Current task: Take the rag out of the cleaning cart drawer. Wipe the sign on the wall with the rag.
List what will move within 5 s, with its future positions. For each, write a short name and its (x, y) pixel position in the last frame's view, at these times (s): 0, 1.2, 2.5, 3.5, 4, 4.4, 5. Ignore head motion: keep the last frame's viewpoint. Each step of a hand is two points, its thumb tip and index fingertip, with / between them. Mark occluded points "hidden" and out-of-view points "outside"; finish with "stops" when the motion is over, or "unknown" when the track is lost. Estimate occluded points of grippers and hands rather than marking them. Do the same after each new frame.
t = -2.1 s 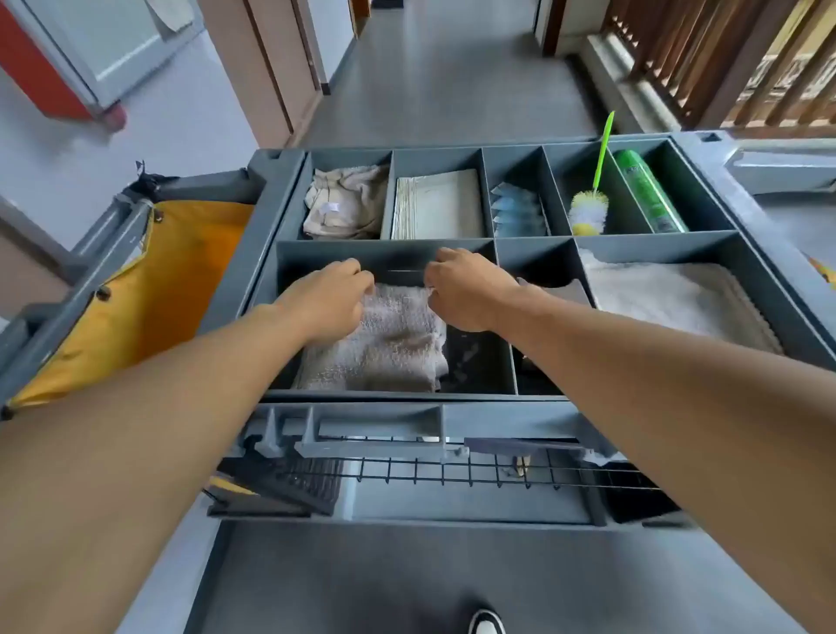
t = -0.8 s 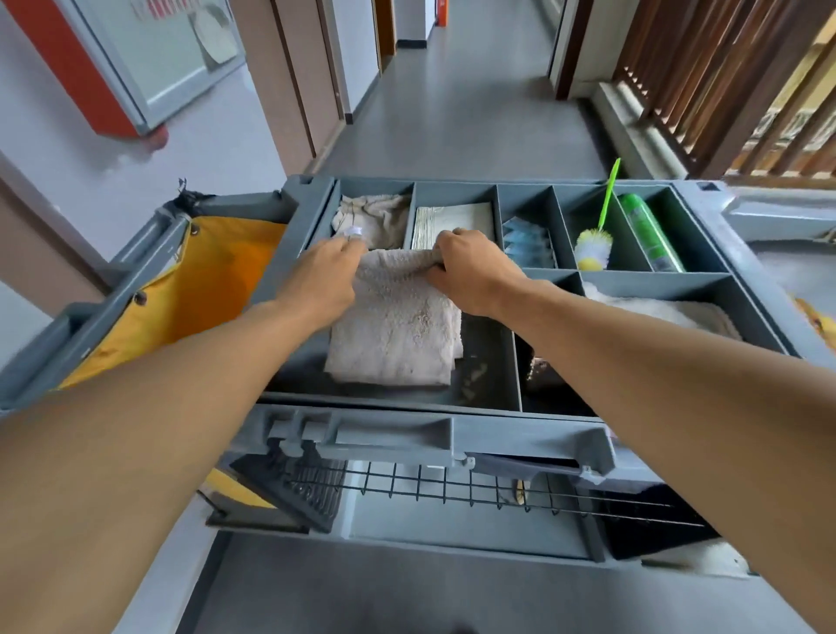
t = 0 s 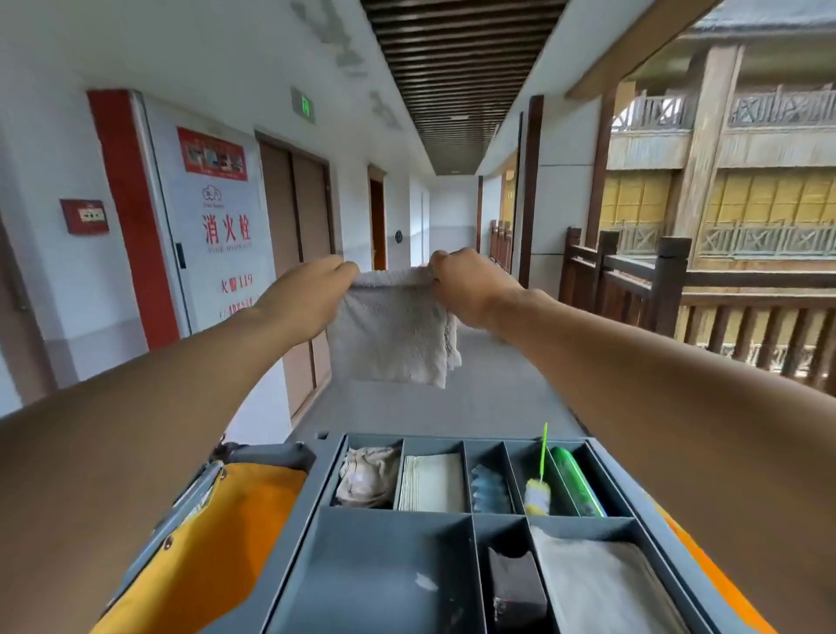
grey textured folded rag: (392, 327) outside hidden hidden hidden hidden hidden
left hand: (321, 295)/(345, 290) outside unknown
right hand: (451, 276)/(441, 273) (29, 91)/outside unknown

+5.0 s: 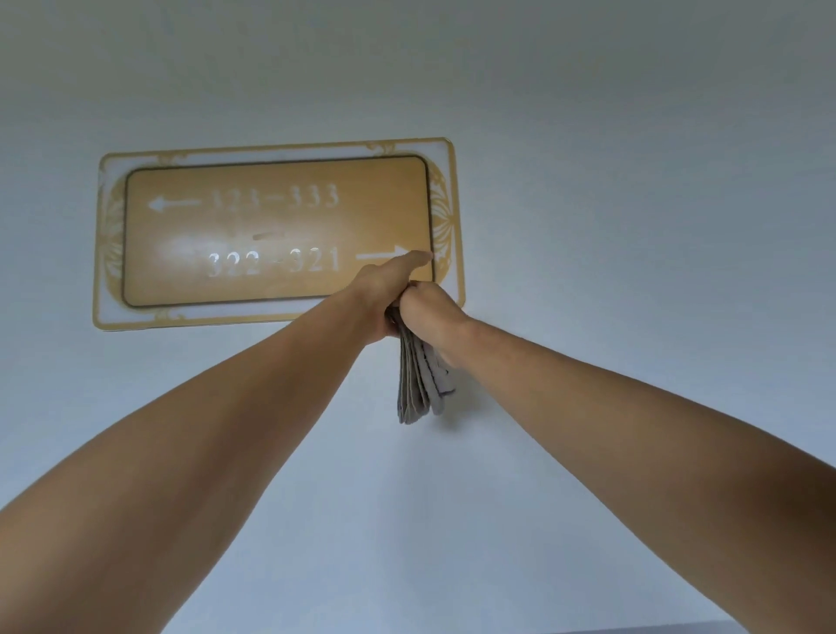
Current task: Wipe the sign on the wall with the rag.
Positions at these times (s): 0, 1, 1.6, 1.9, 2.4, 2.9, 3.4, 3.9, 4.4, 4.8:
grey textured folded rag: (419, 363) (481, 316) (479, 331) (481, 295) (474, 221) (469, 181) (460, 169) (438, 156) (401, 160) (328, 163)
left hand: (432, 262)/(417, 285) (451, 277)/(448, 261) (404, 300)/(425, 274) (408, 282)/(408, 246) (413, 234)/(404, 217) (420, 213)/(408, 191) (418, 212)/(407, 183) (416, 212)/(406, 178) (320, 212)/(319, 182) (264, 228)/(264, 198)
right hand: (402, 295)/(389, 304) (466, 333)/(460, 274) (461, 339)/(470, 293) (468, 311)/(466, 260) (461, 237)/(459, 187) (449, 184)/(456, 135) (451, 160)/(444, 142) (422, 150)/(418, 149) (385, 150)/(383, 146) (307, 151)/(307, 146)

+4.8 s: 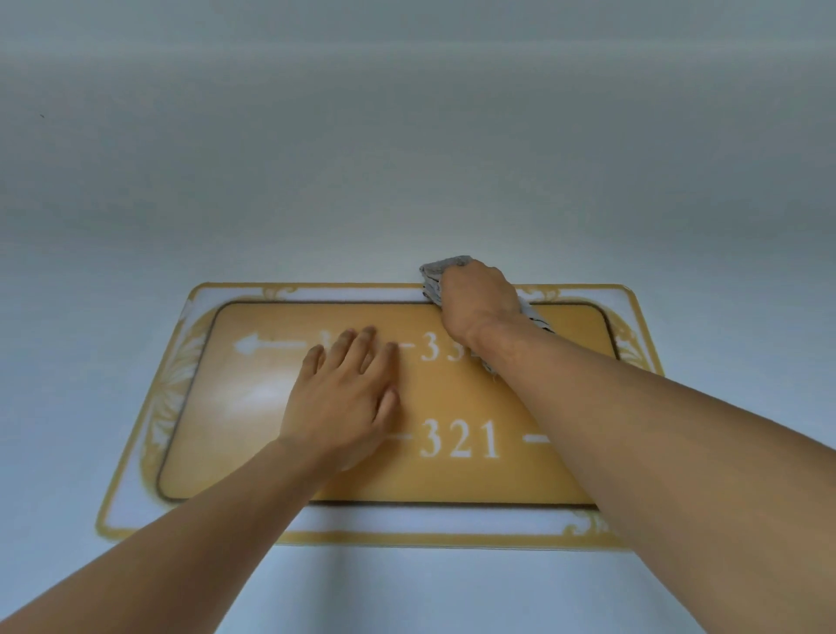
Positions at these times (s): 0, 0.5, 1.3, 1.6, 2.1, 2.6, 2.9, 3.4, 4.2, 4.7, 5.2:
grey textured folded rag: (478, 306) (444, 304) (380, 298) (328, 293) (275, 291) (240, 295) (238, 297) (206, 312) (167, 401) (128, 492) (85, 560)
left hand: (390, 386)/(388, 344) (377, 396)/(380, 344) (282, 345)/(272, 342) (225, 356)/(219, 346) (152, 357)/(159, 333) (124, 358)/(138, 325) (121, 358)/(135, 326) (103, 387)/(123, 336) (65, 483)/(83, 419) (33, 569)/(50, 491) outside/(38, 512)
right hand: (456, 290)/(450, 286) (419, 286)/(416, 284) (348, 279)/(350, 278) (293, 282)/(295, 270) (234, 277)/(240, 269) (201, 287)/(206, 274) (202, 292)/(201, 273) (171, 303)/(176, 298) (135, 403)/(129, 352) (92, 502)/(91, 436) (33, 587)/(59, 501)

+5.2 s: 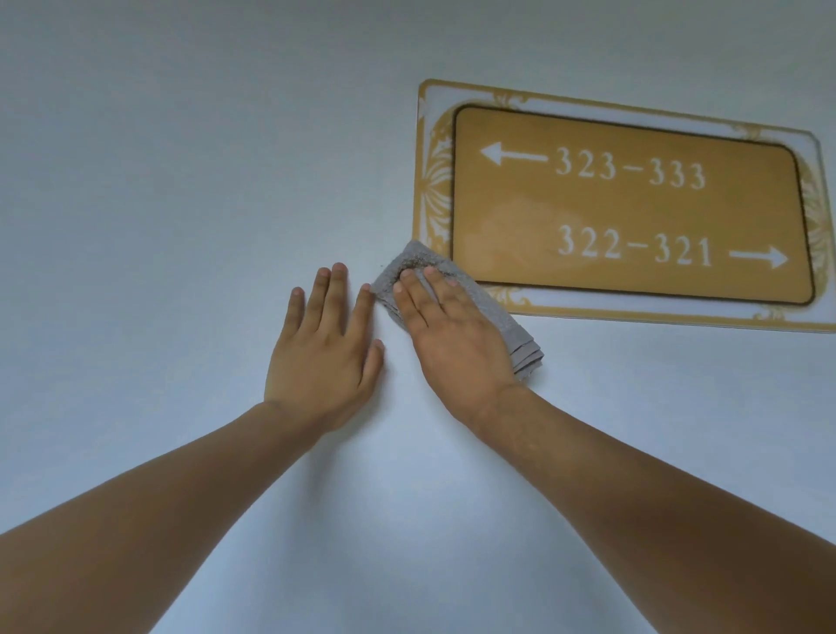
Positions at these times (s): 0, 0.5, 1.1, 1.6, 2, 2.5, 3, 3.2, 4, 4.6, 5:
grey textured folded rag: (458, 311) (487, 311) (582, 319) (688, 333) (793, 336) outside outside outside outside outside outside
left hand: (372, 339)/(358, 284) (418, 362)/(424, 287) (534, 363)/(528, 294) (573, 343)/(553, 286) (679, 325)/(664, 275) (700, 321)/(678, 275) (756, 333)/(722, 311) (754, 330)/(737, 309) (754, 329)/(733, 308) (767, 349)/(738, 320) outside
right hand: (430, 326)/(402, 271) (441, 336)/(417, 287) (553, 342)/(518, 299) (685, 350)/(627, 310) (791, 356)/(734, 316) outside/(827, 326) outside/(822, 326) outside/(827, 324) outside outside outside

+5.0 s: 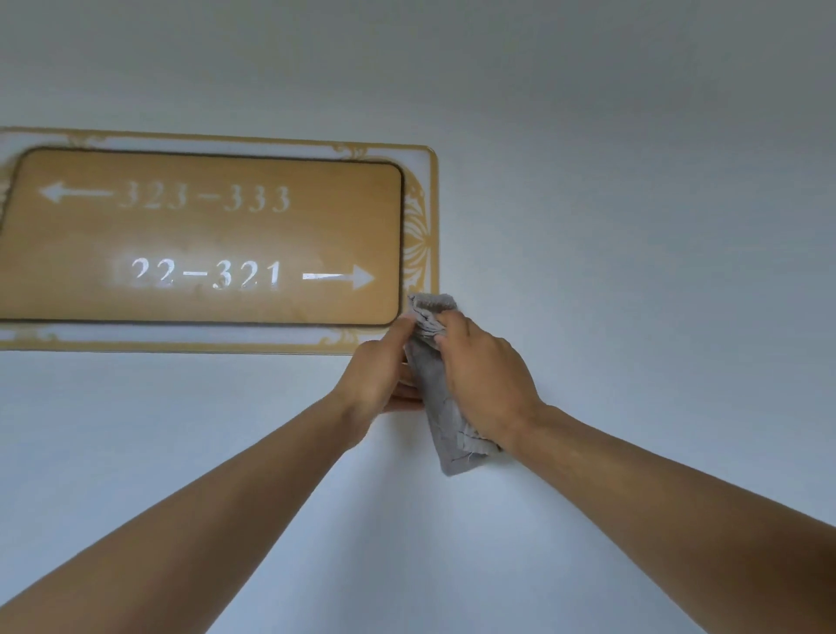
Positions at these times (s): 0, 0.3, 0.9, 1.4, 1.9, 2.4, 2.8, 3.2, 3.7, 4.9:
grey textured folded rag: (444, 386) (457, 384) (420, 321) (409, 307) (416, 257) (416, 189) (405, 167) (403, 162) (396, 186) (382, 326)
left hand: (415, 320)/(438, 359) (441, 319)/(458, 329) (418, 253)/(423, 271) (445, 305)/(436, 256) (343, 267)/(339, 222) (299, 263)/(292, 223) (297, 265)/(292, 224) (295, 264)/(289, 223) (296, 264)/(288, 225) (294, 278)/(286, 233)
right hand: (442, 333)/(445, 321) (432, 368)/(441, 317) (403, 323)/(422, 256) unknown

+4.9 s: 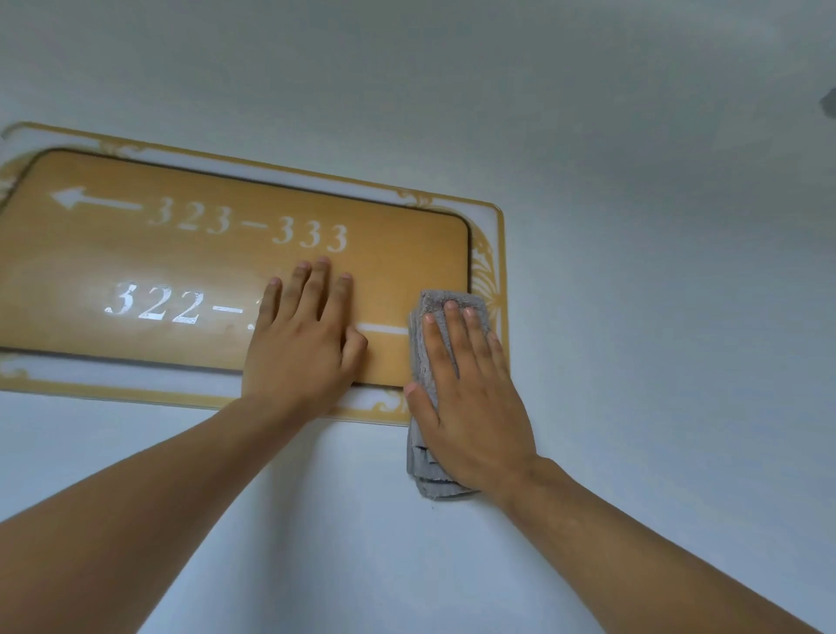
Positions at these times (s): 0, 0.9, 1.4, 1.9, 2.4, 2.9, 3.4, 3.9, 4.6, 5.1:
grey textured folded rag: (451, 393) (416, 259) (404, 220) (402, 226) (381, 292) (375, 370) (374, 381) (359, 350) (352, 212) (349, 208)
left hand: (349, 327)/(340, 275) (344, 331)/(338, 281) (343, 331)/(344, 283) (338, 332)/(338, 283) (308, 318)/(302, 280) (288, 323)/(303, 296) (287, 330)/(295, 306) (224, 270)/(213, 221) stops
right hand: (415, 380)/(438, 315) (380, 235)/(413, 191) (374, 188)/(408, 156) (372, 197)/(404, 163) (347, 269)/(378, 219) (347, 356)/(366, 292) (338, 369)/(360, 304) (313, 331)/(342, 266) (305, 184)/(346, 146) (302, 180)/(345, 144)

